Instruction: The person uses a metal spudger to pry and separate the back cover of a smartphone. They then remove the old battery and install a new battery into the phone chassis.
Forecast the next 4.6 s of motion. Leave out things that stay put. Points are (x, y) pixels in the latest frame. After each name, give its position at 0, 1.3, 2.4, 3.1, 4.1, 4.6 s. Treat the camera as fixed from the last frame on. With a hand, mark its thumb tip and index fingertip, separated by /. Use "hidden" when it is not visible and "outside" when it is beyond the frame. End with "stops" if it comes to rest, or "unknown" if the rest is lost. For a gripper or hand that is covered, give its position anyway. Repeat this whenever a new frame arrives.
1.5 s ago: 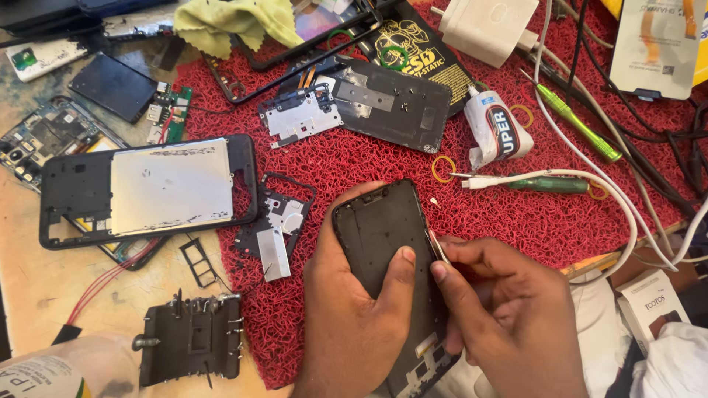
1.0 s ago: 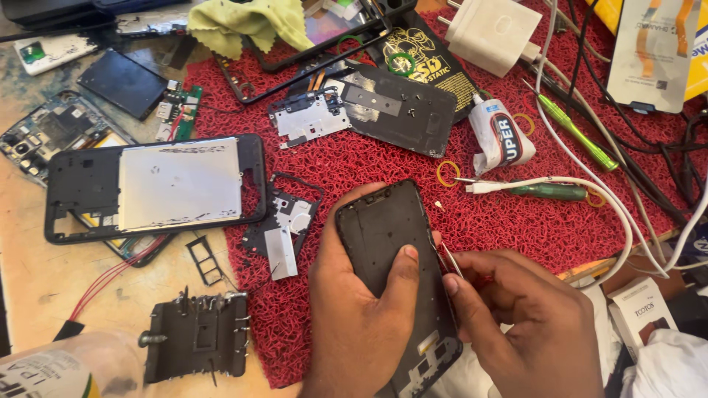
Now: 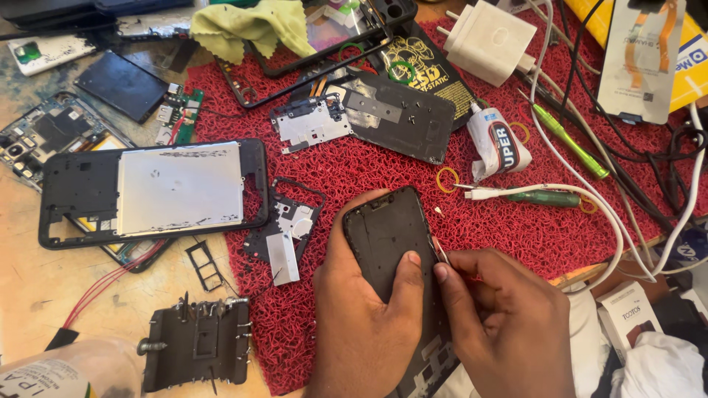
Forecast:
right hand: (447, 274)/(449, 268) (441, 264)/(449, 269) (440, 258)/(447, 265) (445, 268)/(449, 272) (443, 268)/(444, 274) (448, 257)/(448, 251)

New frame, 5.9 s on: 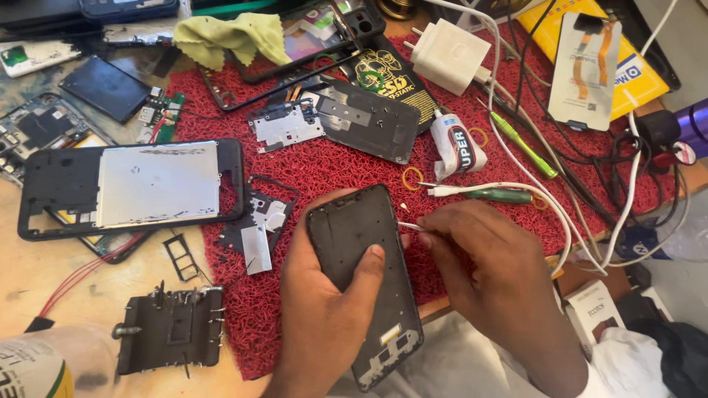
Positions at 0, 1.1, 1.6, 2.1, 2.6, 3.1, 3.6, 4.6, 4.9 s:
black phone chassis: (366, 286) (369, 298) stops
metal tweezers used as a spudger: (423, 229) (428, 228) (442, 229) (442, 226) (443, 231) (458, 245) (471, 246) (499, 250) (492, 241)
left hand: (377, 253)/(354, 205) (381, 256)/(364, 210) (380, 261)/(363, 206) (379, 256)/(368, 209) stops
right hand: (429, 240)/(430, 227) (435, 235)/(431, 221) (427, 249)/(421, 221) (427, 245)/(430, 221) (429, 247)/(433, 231) (462, 257)/(453, 252) (494, 269)/(480, 254) (502, 267)/(498, 253) (496, 263)/(498, 235)

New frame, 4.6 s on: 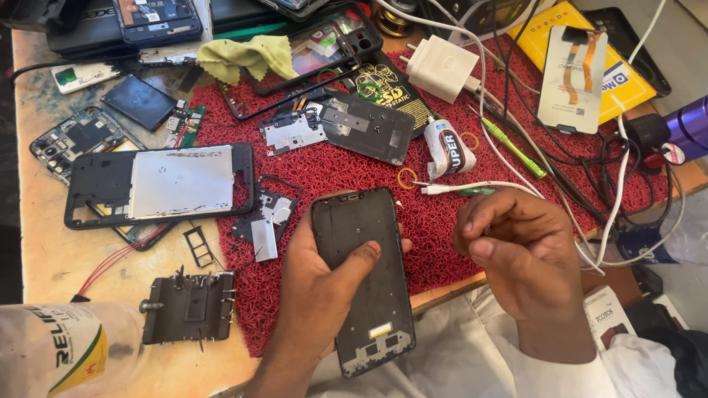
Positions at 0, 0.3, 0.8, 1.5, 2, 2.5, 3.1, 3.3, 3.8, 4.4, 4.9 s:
metal tweezers used as a spudger: (478, 235) (471, 227) (420, 237) (406, 229) (394, 211) (408, 202) (362, 202) (361, 202) (359, 203) stops
left hand: (376, 245)/(367, 207) (377, 244)/(365, 207) (373, 242)/(357, 191) (366, 240)/(348, 189) (366, 241)/(353, 190) (373, 247)/(365, 194) (370, 248)/(352, 183) (370, 247)/(352, 184) (368, 248)/(356, 190) (373, 253)/(364, 195) (371, 251)/(365, 195)
right hand: (481, 250)/(478, 238) (475, 246)/(477, 222) (431, 256)/(430, 239) (402, 251)/(402, 226) (390, 223)/(388, 204) (407, 210)/(401, 187) (360, 213)/(355, 190) (360, 212)/(355, 190) (357, 211)/(351, 189) (355, 211)/(346, 190) (369, 208)/(363, 188)

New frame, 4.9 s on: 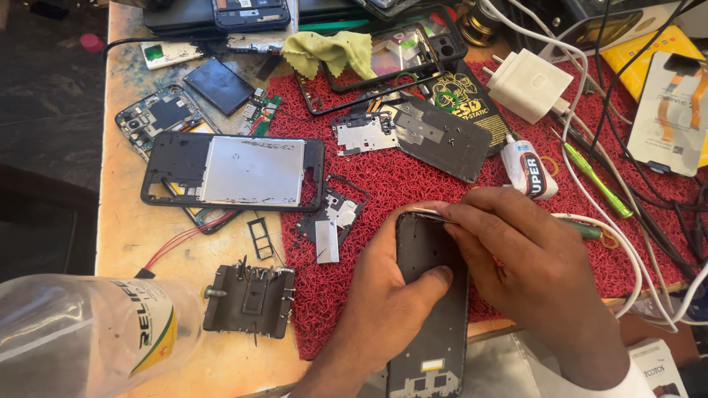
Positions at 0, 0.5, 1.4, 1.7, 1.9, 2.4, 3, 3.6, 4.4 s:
metal tweezers used as a spudger: (440, 219) (441, 217) (445, 224) (446, 225) (448, 226) (455, 231) (462, 240) (465, 235) (466, 236)
right hand: (452, 227)/(453, 206) (462, 221)/(461, 210) (453, 229)/(463, 222) (455, 236)/(461, 216) (458, 238)/(457, 219) (463, 243)/(458, 224) (448, 247)/(457, 224) (462, 243)/(459, 227) (457, 242)/(456, 222)

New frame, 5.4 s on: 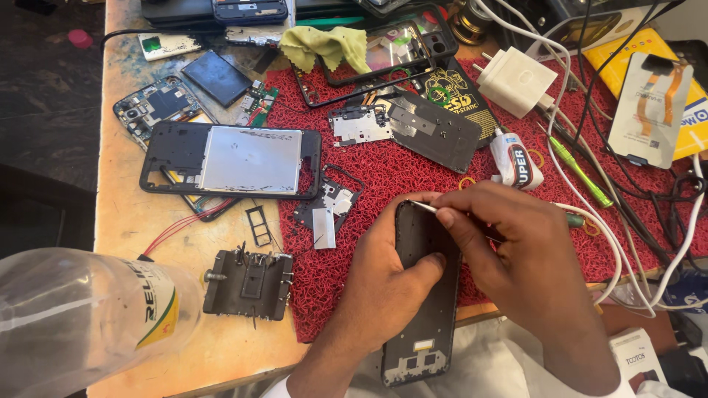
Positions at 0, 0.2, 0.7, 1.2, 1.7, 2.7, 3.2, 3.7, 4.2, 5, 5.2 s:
right hand: (446, 219)/(444, 204) (443, 225)/(445, 207) (444, 227)/(448, 213) (442, 225)/(443, 211) (441, 222)/(441, 208) (434, 231)/(434, 199) (435, 230)/(444, 209) (445, 222)/(448, 205) (462, 227)/(456, 208) (550, 262)/(528, 257) (545, 261)/(517, 254)

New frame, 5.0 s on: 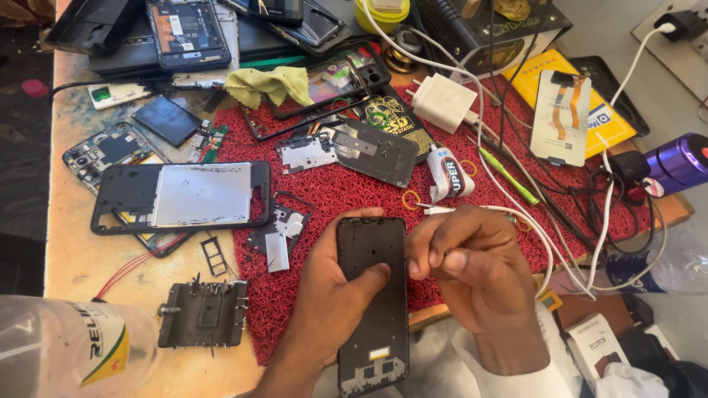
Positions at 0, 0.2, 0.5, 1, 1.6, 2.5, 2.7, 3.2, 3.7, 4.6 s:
metal tweezers used as a spudger: hidden hidden hidden hidden hidden hidden hidden hidden (431, 227) (453, 232)
right hand: (458, 261)/(442, 259) (453, 261)/(435, 258) (466, 262)/(443, 243) (446, 262)/(433, 254) (446, 256)/(427, 249) (457, 254)/(447, 250) (468, 252)/(455, 249) (475, 257)/(456, 245) (432, 246)/(428, 225) (457, 250)/(448, 233)

